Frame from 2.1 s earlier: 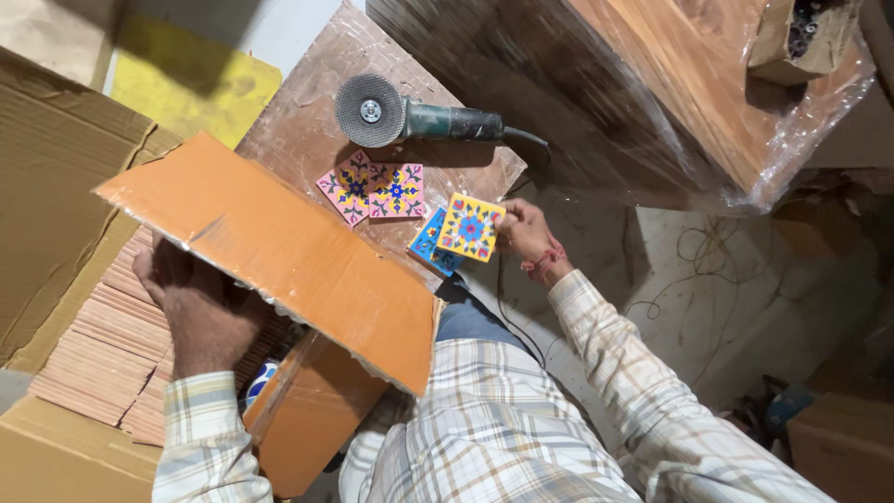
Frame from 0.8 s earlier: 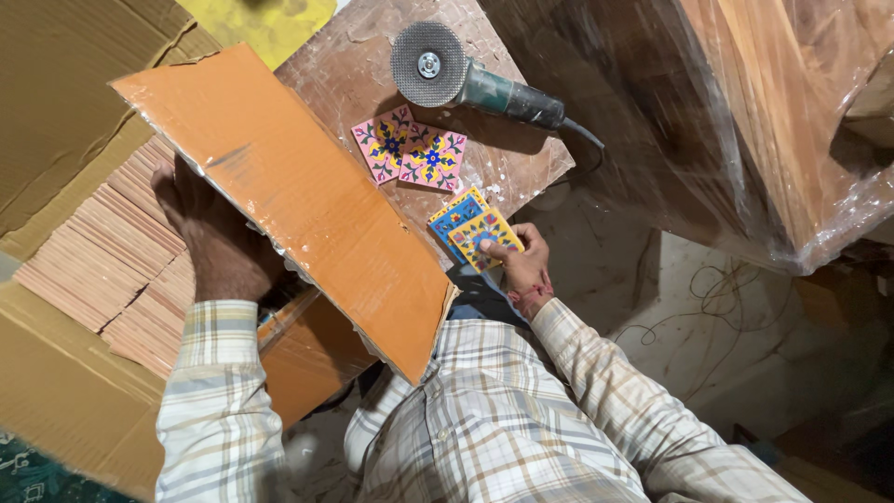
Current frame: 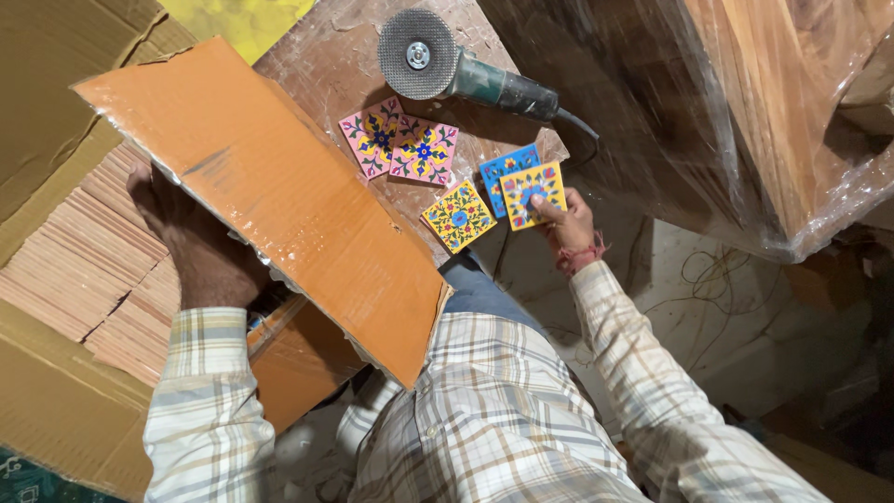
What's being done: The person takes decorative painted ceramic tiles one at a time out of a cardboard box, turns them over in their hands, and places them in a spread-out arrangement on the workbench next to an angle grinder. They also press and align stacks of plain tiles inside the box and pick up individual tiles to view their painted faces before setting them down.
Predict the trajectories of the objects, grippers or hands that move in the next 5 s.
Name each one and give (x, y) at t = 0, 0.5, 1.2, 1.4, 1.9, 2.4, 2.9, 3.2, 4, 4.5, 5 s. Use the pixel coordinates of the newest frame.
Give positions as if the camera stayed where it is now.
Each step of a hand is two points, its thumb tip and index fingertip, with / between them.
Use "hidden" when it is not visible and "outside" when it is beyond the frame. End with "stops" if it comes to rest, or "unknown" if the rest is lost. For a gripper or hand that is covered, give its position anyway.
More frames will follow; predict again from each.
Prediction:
yellow tile with large blue flower: (534, 196) (532, 175) (513, 167) stops
blue patterned tile: (508, 173) (499, 157) (498, 142) stops
yellow tile with leafy floral pattern: (458, 218) (458, 218) (458, 218) (458, 218) (460, 211) (516, 221) (465, 242) (475, 232) (470, 246) (484, 239) (489, 231)
left hand: (281, 202)/(231, 157) (282, 201)/(220, 152) (279, 204)/(218, 151) (283, 204)/(217, 155) (282, 202)/(220, 148) (282, 199)/(221, 149) (262, 191)/(195, 153) (254, 187)/(196, 144) (259, 194)/(177, 147) (248, 185)/(171, 139) (240, 174)/(159, 149)
right hand: (531, 187)/(541, 184) (537, 169)/(543, 161) (533, 160)/(538, 142) (520, 179)/(536, 157) (449, 240)/(486, 193) (498, 248)/(539, 211) (461, 276)/(472, 234) (464, 267)/(477, 226) (467, 288)/(481, 237) (474, 282)/(498, 229) (478, 273)/(509, 219)

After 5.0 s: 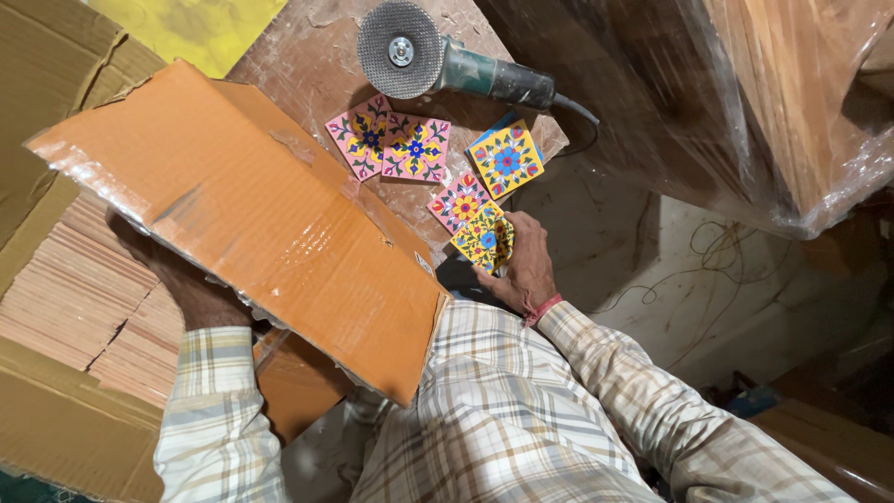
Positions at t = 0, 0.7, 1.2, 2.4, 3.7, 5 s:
yellow tile with leafy floral pattern: (486, 238) (460, 215) (342, 397) (193, 195) (146, 190) hidden
left hand: (226, 191)/(141, 170) (261, 214)/(194, 167) (201, 193)/(205, 153) (198, 255)/(223, 207) (131, 220)/(101, 220) (214, 250)/(210, 244)
right hand: (479, 269)/(508, 213) (451, 243)/(485, 187) (369, 468)/(346, 333) (257, 204)/(166, 201) (243, 154)/(240, 98) (334, 200)/(331, 166)

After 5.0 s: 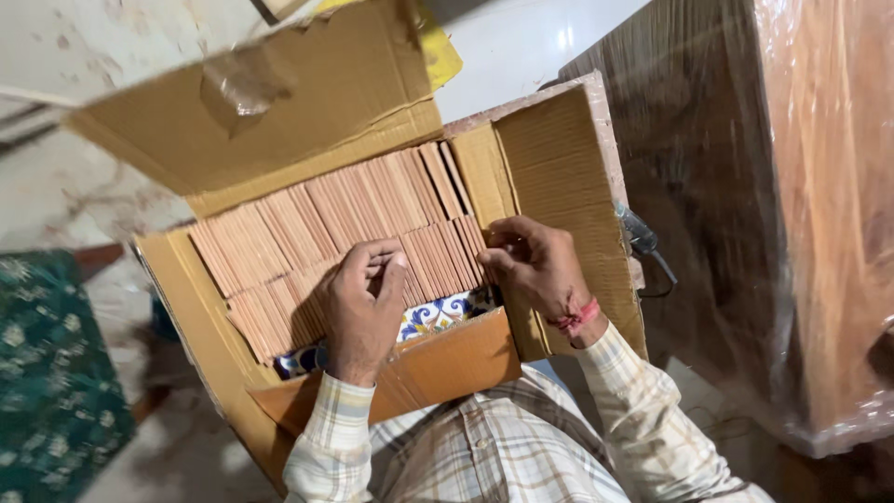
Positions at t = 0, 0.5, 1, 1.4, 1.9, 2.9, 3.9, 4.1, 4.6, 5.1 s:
cardboard box: (356, 265) (356, 265) (356, 265) (356, 265) (356, 265) (356, 265) (350, 291) (353, 292) (358, 287) (384, 263)
left hand: (400, 252)/(394, 245) (514, 331)/(484, 270) (507, 337)/(481, 279) (477, 326)/(460, 297) (440, 311)/(431, 305) (447, 329)/(444, 322) (432, 452)/(427, 459) (395, 451)/(362, 390) (330, 448)/(250, 383) (295, 354)/(226, 296)
right hand: (486, 253)/(492, 228) (502, 249)/(506, 236) (498, 248)/(496, 219) (495, 241)/(500, 238) (518, 265)/(524, 264) (491, 235)/(492, 230) (500, 244)/(500, 230) (468, 248)/(471, 222) (400, 315)/(357, 251) (400, 314)/(362, 246)

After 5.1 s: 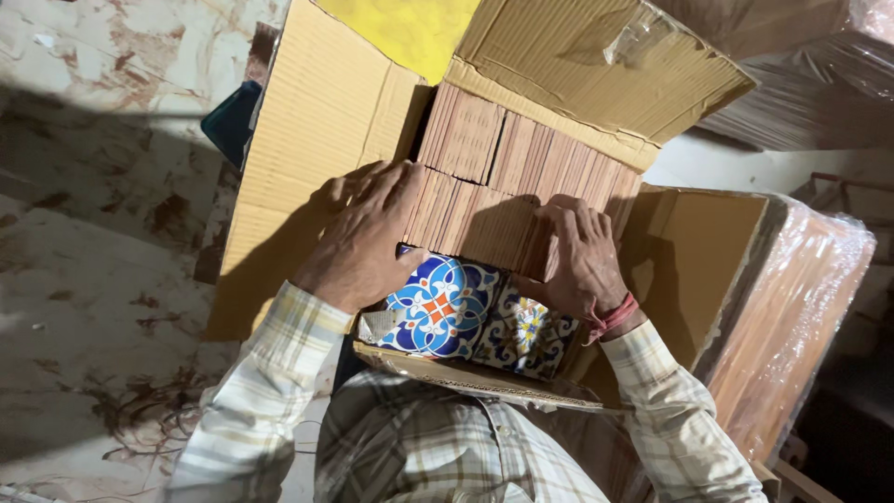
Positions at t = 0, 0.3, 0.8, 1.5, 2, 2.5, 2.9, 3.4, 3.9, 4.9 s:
left hand: (421, 255)/(406, 162) (419, 250)/(410, 162) (419, 247)/(411, 161) (444, 287)/(406, 168) (420, 252)/(403, 157) (404, 245)/(397, 174) (426, 146)/(400, 161) (423, 204)/(400, 175) (413, 215)/(392, 198) (412, 204)/(397, 187)
right hand: (516, 281)/(544, 209) (512, 289)/(542, 202) (528, 279)/(554, 210) (535, 288)/(568, 214) (536, 280)/(553, 210) (529, 280)/(541, 224) (528, 263)/(541, 218) (527, 261)/(535, 216) (525, 261)/(534, 214) (412, 250)/(420, 145)

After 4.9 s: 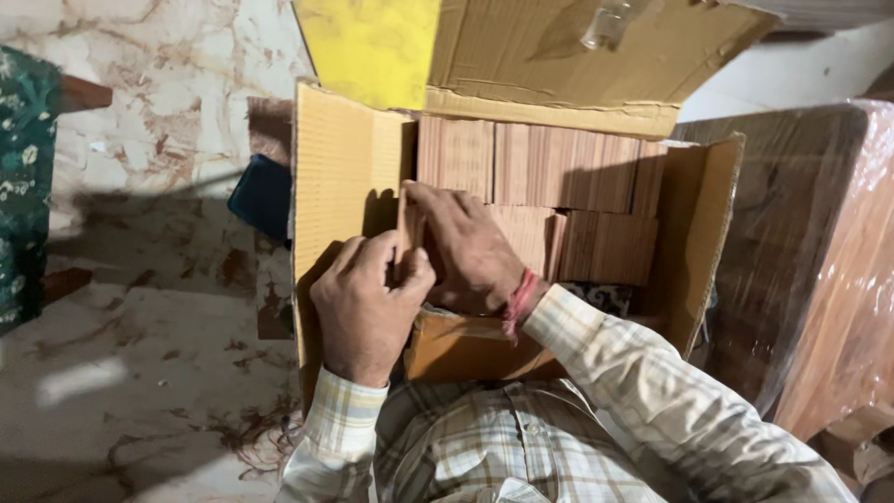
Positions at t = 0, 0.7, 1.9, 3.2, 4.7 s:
blue tile with white flower: hidden (439, 244) (514, 230) (765, 359) (643, 352)
red tile with yellow flower: hidden (412, 256) hidden (694, 334) (601, 329)
left hand: (418, 251)/(399, 239) (414, 264)/(405, 227) (414, 233)/(399, 205) (697, 335)/(681, 323) (601, 335)/(599, 306)
right hand: (438, 279)/(418, 179) (430, 290)/(427, 193) (527, 297)/(542, 161) (781, 381)/(787, 362) (663, 366)/(655, 346)

